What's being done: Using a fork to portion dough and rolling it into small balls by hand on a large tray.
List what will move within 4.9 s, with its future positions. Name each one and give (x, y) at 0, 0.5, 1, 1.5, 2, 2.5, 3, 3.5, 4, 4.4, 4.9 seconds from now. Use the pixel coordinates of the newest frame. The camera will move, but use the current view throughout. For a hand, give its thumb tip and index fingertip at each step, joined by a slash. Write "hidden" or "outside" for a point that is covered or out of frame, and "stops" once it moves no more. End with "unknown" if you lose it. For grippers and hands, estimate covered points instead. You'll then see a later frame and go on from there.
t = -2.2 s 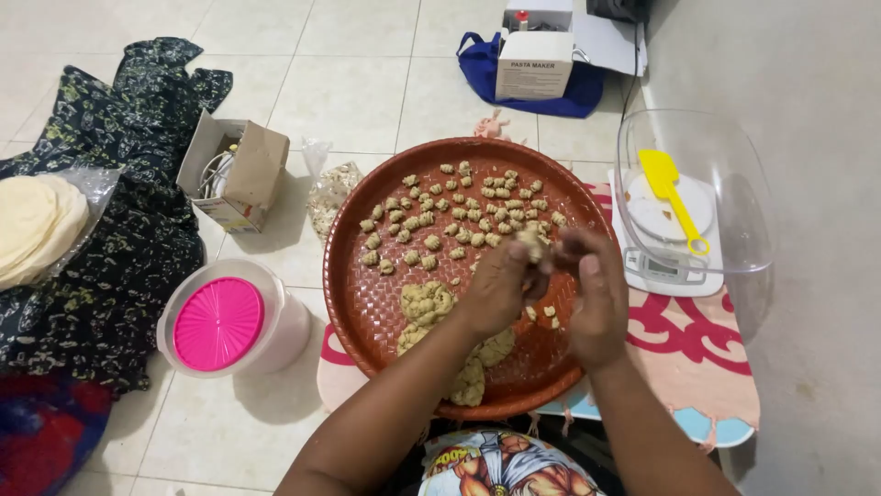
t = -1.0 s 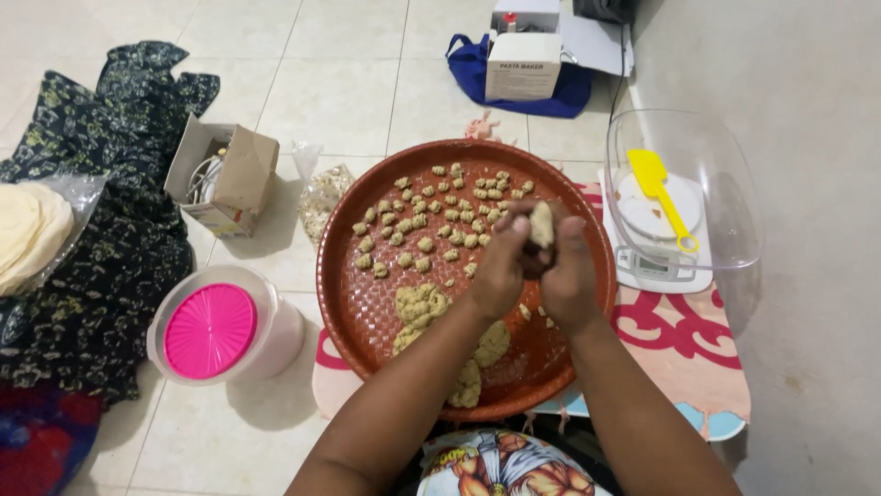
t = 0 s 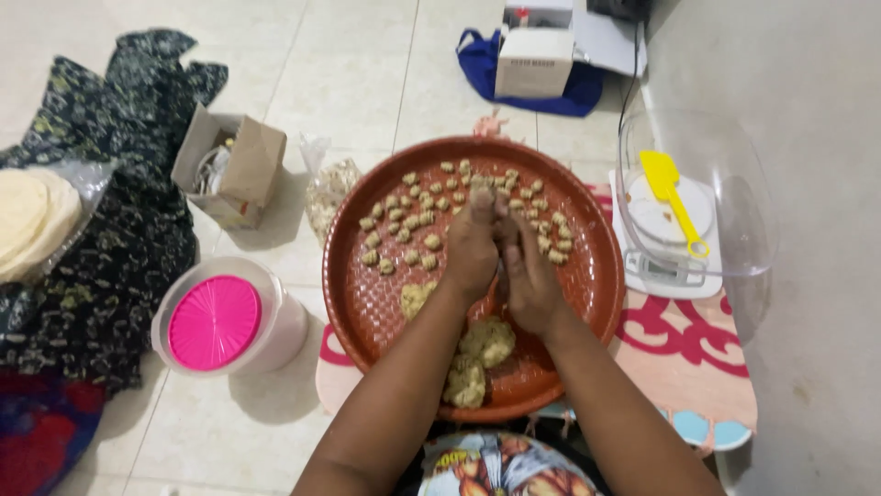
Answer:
metal fork: (496, 237) (494, 229) (482, 225) (470, 226) (488, 231) (484, 231) (484, 225) (531, 240) (525, 257) stops
small dough piece: (479, 189) (476, 184) (465, 186) (459, 192) (471, 178) (467, 181) (468, 187) (504, 196) (499, 221) (501, 216) (486, 213)
left hand: (474, 193)/(504, 217) (452, 186)/(521, 207) (433, 192)/(495, 201) (434, 175)/(476, 228) (469, 188)/(509, 204) (464, 189)/(496, 223) (439, 178)/(500, 220) (526, 223)/(492, 187) (492, 220)/(488, 221) (496, 222)/(493, 211) (479, 213)/(483, 207)
right hand: (506, 240)/(500, 200) (499, 248)/(498, 293) (487, 259)/(499, 274) (487, 265)/(496, 283) (500, 259)/(504, 283) (489, 271)/(497, 292) (494, 270)/(500, 296) (541, 255)/(533, 276) (540, 274)/(526, 293) (544, 273)/(530, 291) (538, 277)/(529, 294)

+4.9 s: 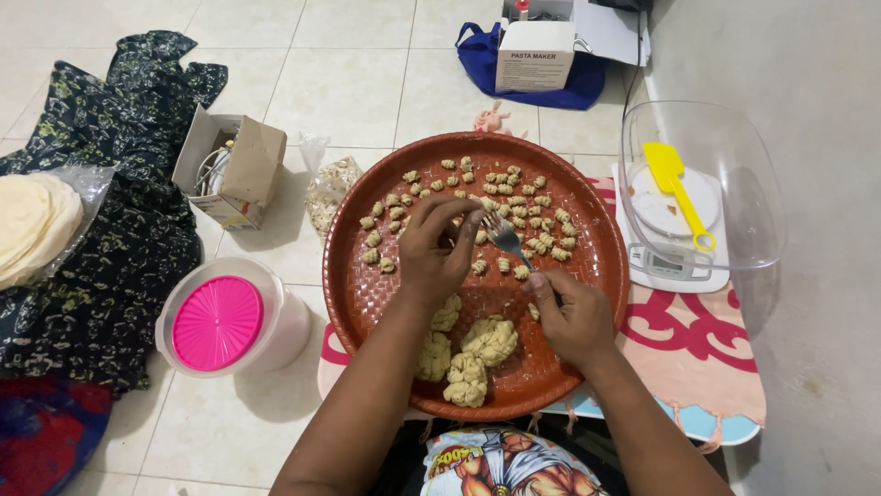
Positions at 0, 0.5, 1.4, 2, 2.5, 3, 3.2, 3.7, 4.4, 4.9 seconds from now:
metal fork: (523, 258) (522, 262) (521, 260) (517, 259) (526, 254) (560, 243) (557, 246) (551, 247) (555, 244) (543, 246)
small dough piece: (480, 211) (472, 206) (478, 214) (447, 194) (367, 274) (369, 285) stops
left hand: (474, 211)/(477, 205) (466, 219)/(461, 204) (476, 226)/(468, 207) (446, 204)/(438, 189) (359, 289)/(359, 274) (365, 294)/(369, 282) (390, 295)/(391, 275) (437, 309)/(447, 290) (444, 301)/(442, 285) (459, 256)/(469, 229)
right hand: (535, 275)/(527, 292) (535, 276)/(525, 295) (536, 277)/(527, 297) (531, 280)/(521, 296) (540, 271)/(527, 284) (564, 261)/(542, 269) (562, 263)/(542, 269) (557, 266)/(540, 272) (561, 264)/(542, 273) (551, 265)/(535, 264)

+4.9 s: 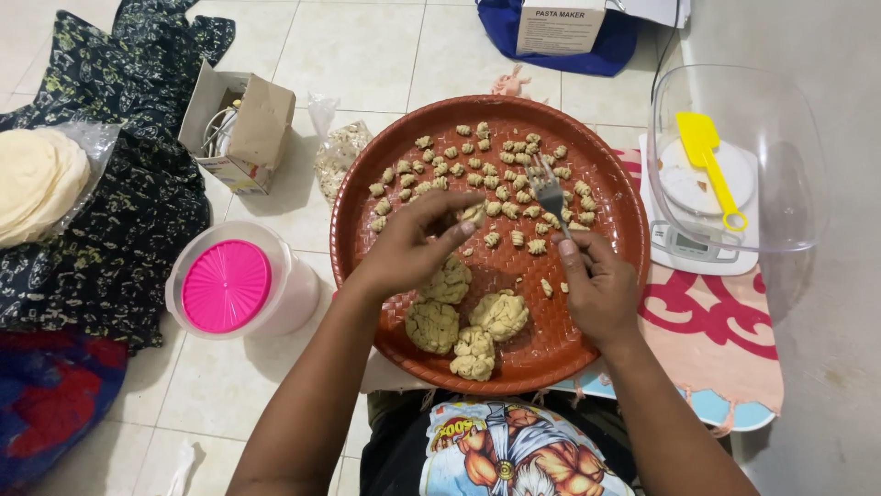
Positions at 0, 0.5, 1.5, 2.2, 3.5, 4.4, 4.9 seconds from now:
metal fork: (560, 220) (537, 230) (526, 236) (570, 233) (590, 220) (571, 235) (619, 220)
small dough piece: (471, 214) (493, 187) (489, 207) (544, 246) (545, 254) (543, 249) (552, 254)
left hand: (470, 229)/(482, 200) (484, 196)/(481, 176) (487, 194)/(485, 188) (533, 247)/(529, 244) (533, 273)/(535, 255) (534, 253)/(533, 233) (535, 260)/(546, 252)
right hand: (568, 240)/(550, 239) (549, 249)/(538, 235) (544, 257)/(530, 240) (546, 258)/(554, 237) (554, 258)/(553, 258) (547, 255)/(552, 241) (558, 259)/(570, 246)

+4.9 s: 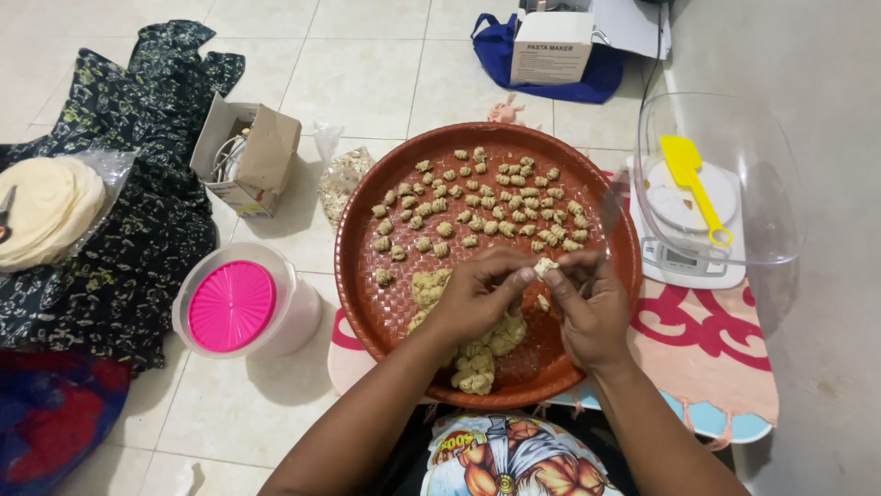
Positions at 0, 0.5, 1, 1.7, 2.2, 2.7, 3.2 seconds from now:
metal fork: (607, 234) (579, 245) (588, 233) (586, 235) (535, 253) (506, 263) (506, 261)
small dough piece: (545, 267) (536, 262) (541, 268) (542, 268) (507, 242) (476, 220) (481, 227)
left hand: (529, 273)/(539, 266) (523, 270)/(526, 274) (528, 267)/(530, 264) (533, 280)/(534, 258) (501, 246)/(510, 237) (465, 223)/(478, 195) (466, 229)/(494, 206)
right hand: (551, 271)/(562, 259) (549, 272)/(543, 262) (557, 269)/(549, 262) (553, 269)/(556, 262) (546, 272)/(529, 257) (524, 289)/(511, 260) (526, 290)/(509, 260)

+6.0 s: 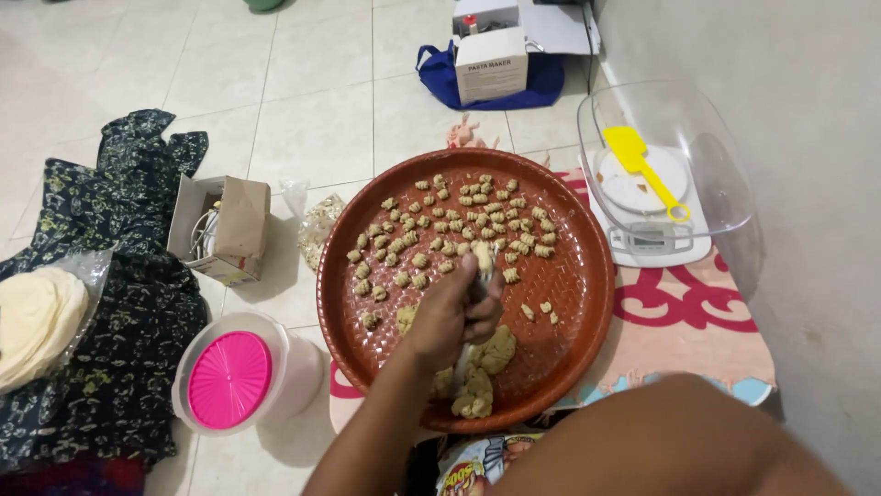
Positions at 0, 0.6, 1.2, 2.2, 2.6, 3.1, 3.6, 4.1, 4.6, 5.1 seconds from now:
metal fork: (469, 328) hidden hidden (499, 294) hidden hidden hidden hidden hidden hidden
small dough piece: (483, 256) hidden hidden (514, 272) (518, 266) (518, 278) (509, 309) (511, 302) (507, 311) (510, 304)
left hand: (462, 252)/(494, 291) (494, 429)/(506, 454) (503, 399)/(503, 420) (526, 293)/(514, 304) (520, 280)/(536, 318) (511, 281)/(539, 335) (511, 313)/(545, 353) (502, 319)/(544, 352) (503, 311)/(548, 338) (500, 310)/(542, 356)

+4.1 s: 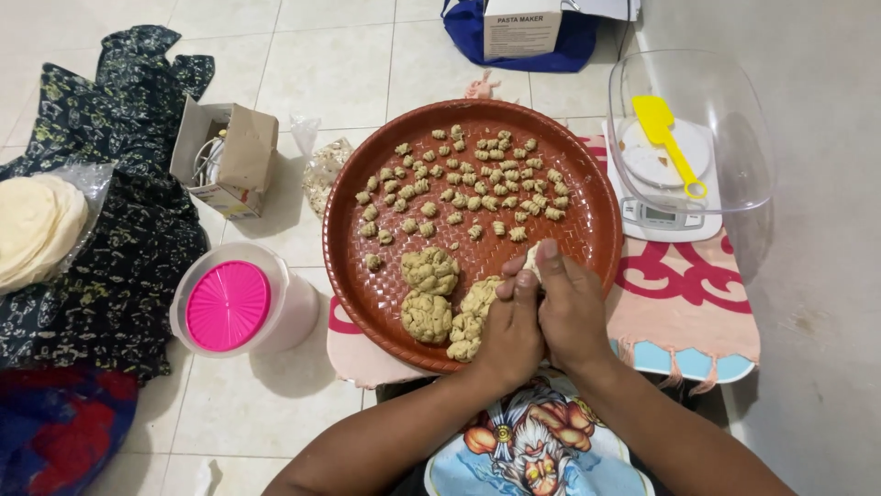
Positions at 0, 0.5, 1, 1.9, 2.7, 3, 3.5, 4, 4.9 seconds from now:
metal fork: hidden hidden hidden (529, 296) (522, 300) (502, 311) (484, 322) stops
small dough piece: (533, 260) (527, 270) (530, 263) (537, 252) (535, 234) (525, 242) (517, 255) (516, 254) (514, 247)
left hand: (523, 275)/(557, 313) (526, 266)/(563, 301) (522, 267)/(554, 318) (500, 276)/(537, 320) (524, 279)/(545, 285) (507, 284)/(528, 285) (497, 296)/(513, 303) stops
right hand: (552, 243)/(506, 268) (538, 239)/(500, 284) (538, 243)/(499, 282) (524, 236)/(504, 277) (566, 248)/(538, 265) (540, 263)/(521, 245) (527, 274)/(505, 264) (524, 281)/(504, 266) (521, 277)/(506, 255)

